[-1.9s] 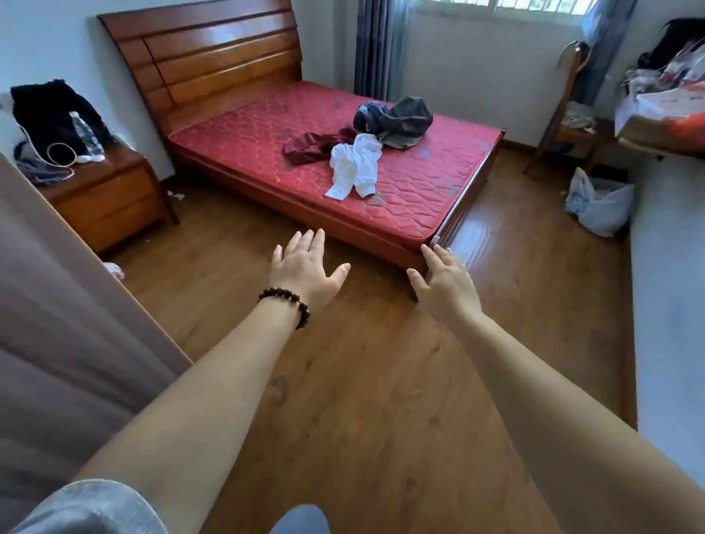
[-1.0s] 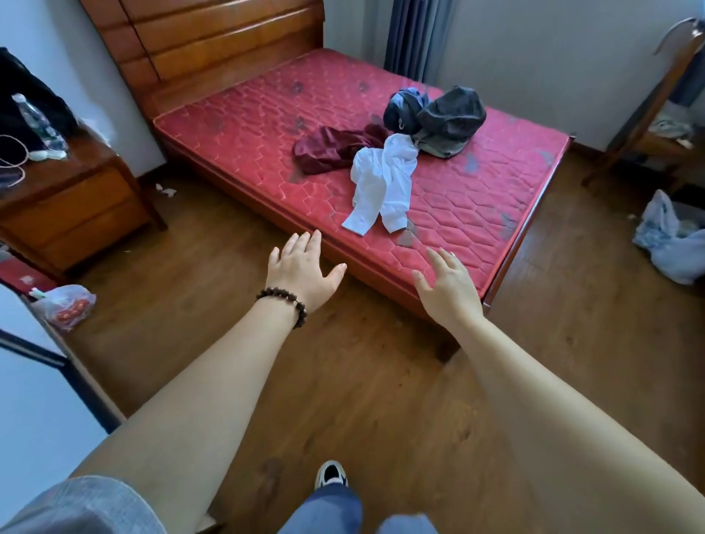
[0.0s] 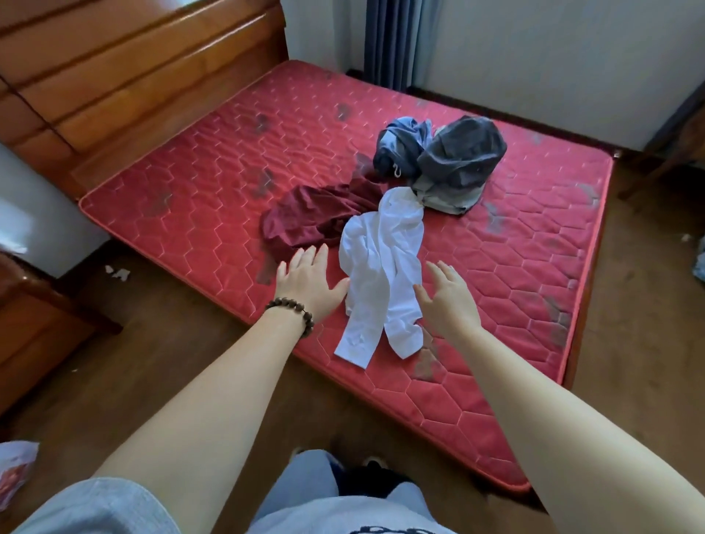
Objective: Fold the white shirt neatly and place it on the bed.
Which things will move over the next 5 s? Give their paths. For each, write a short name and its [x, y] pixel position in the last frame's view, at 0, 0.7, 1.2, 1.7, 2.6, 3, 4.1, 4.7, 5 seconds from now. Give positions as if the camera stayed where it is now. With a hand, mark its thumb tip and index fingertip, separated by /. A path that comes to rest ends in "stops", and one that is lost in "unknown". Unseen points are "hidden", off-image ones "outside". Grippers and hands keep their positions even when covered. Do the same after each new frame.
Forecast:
white long-sleeved shirt: [382, 270] [382, 270] [382, 270] [382, 270] [384, 209] [369, 127] [333, 40] outside outside
left hand: [347, 275]/[321, 242] [314, 188]/[310, 166] [329, 176]/[326, 158] [379, 198]/[369, 186] [370, 148]/[374, 148] [351, 59]/[336, 59] outside outside outside
right hand: [417, 284]/[430, 262] [372, 209]/[391, 202] [377, 196]/[395, 192] [395, 206]/[416, 207] [428, 168]/[422, 168] [444, 86]/[447, 90] outside outside outside

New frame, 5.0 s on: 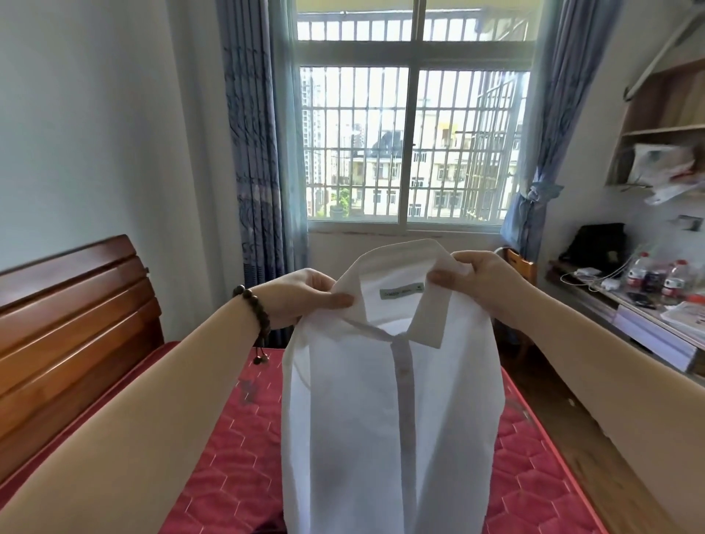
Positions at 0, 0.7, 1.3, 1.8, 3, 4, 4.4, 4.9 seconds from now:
white long-sleeved shirt: [397, 416] [386, 405] [390, 403] [374, 388] [380, 385] [371, 398] [377, 396] [378, 407]
left hand: [355, 301]/[353, 313] [356, 295]/[358, 307] [363, 313]/[377, 300] [327, 237]/[326, 246] [384, 229]/[381, 241] [380, 263]/[368, 243] [351, 313]/[348, 294] [335, 320]/[335, 330]
right hand: [428, 275]/[433, 280] [417, 269]/[442, 285] [429, 255]/[442, 270] [438, 231]/[443, 251] [399, 234]/[406, 253] [385, 259]/[398, 251] [381, 241]/[392, 235] [407, 244]/[404, 235]

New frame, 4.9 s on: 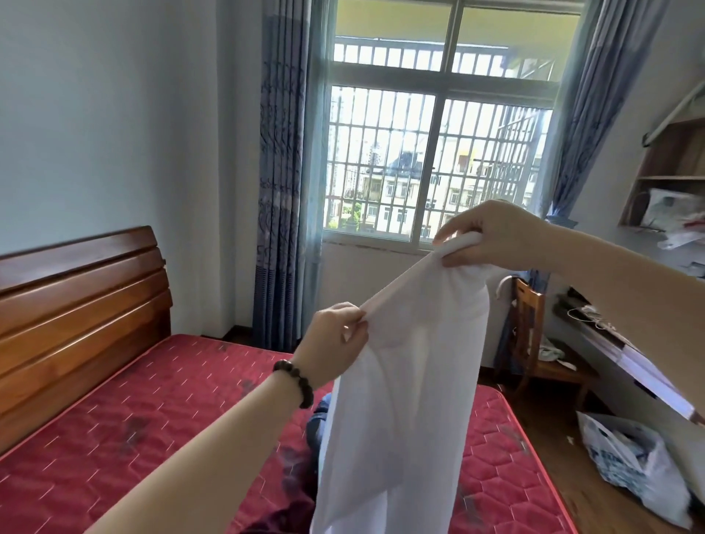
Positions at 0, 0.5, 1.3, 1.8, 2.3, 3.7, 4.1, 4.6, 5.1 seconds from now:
white long-sleeved shirt: [402, 402] [350, 433] [430, 452] [481, 469] [584, 517] outside outside outside outside
left hand: [361, 322]/[360, 331] [364, 324]/[339, 323] [376, 419]/[368, 426] [402, 424]/[397, 423] [447, 432]/[447, 437] outside outside outside outside
right hand: [438, 259]/[435, 250] [416, 294]/[449, 294] [432, 289]/[442, 284] [574, 334]/[587, 331] [693, 375]/outside outside outside outside/[498, 512] outside

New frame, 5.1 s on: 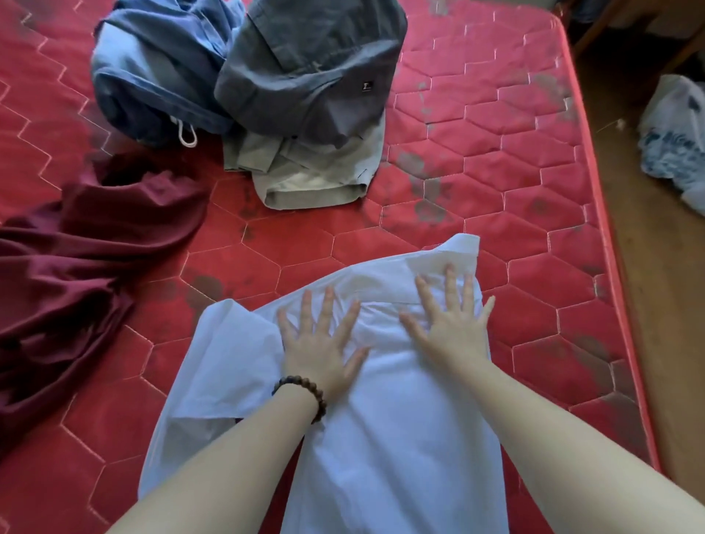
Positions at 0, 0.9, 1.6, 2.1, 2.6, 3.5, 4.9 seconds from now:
white long-sleeved shirt: [397, 413] [394, 388] [388, 445] [388, 445] [388, 445] [382, 469] [384, 507]
left hand: [364, 340]/[353, 297] [341, 270]/[324, 242] [396, 439]/[392, 391] outside/[300, 520] outside outside outside
right hand: [404, 311]/[421, 275] [450, 261]/[469, 249] [406, 431]/[411, 394] outside outside outside outside

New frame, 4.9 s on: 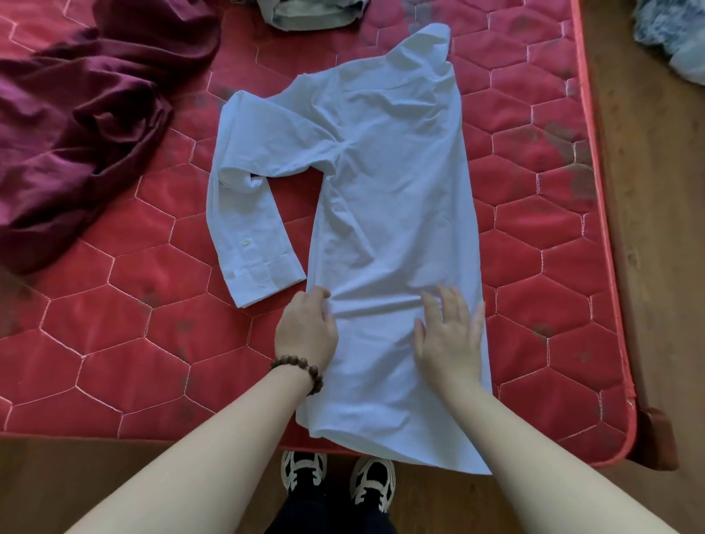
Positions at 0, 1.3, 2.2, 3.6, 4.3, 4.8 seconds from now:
white long-sleeved shirt: [391, 253] [388, 204] [371, 185] [350, 165] [274, 144] [284, 143]
left hand: [323, 307]/[326, 291] [317, 179]/[327, 142] [198, 190]/[188, 188] [19, 244]/[21, 264] outside outside
right hand: [420, 321]/[425, 296] [361, 183]/[376, 167] [315, 151]/[296, 132] [273, 146]/[277, 112] [189, 186]/[198, 154] [222, 178]/[226, 148]

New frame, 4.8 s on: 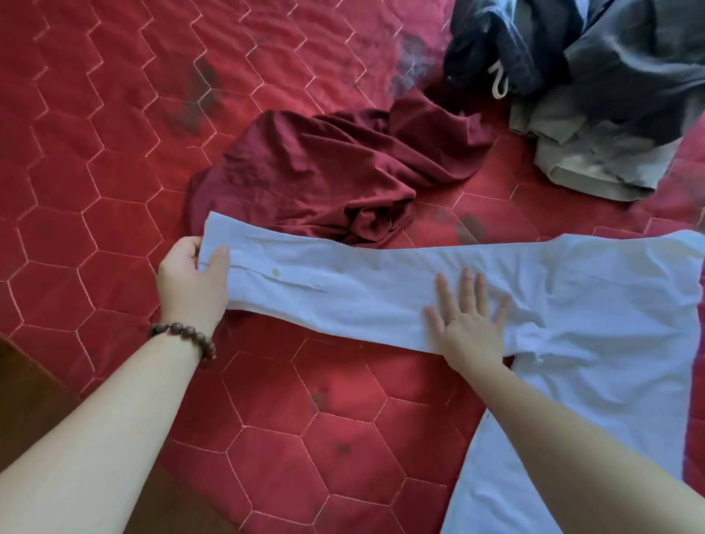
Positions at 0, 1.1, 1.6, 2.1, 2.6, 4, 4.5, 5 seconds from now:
white long-sleeved shirt: [595, 407] [642, 427] [548, 419] [590, 411] [581, 413] [594, 427] [624, 432] [642, 431]
left hand: [222, 247]/[221, 253] [577, 387]/[569, 313] [527, 365]/[521, 302] [517, 360]/[549, 311] [529, 376]/[551, 339] [692, 441]/[704, 402] outside [700, 342]/[678, 346]
right hand: [433, 306]/[446, 275] outside outside [600, 305]/[613, 299] [638, 325]/[655, 334] outside outside outside

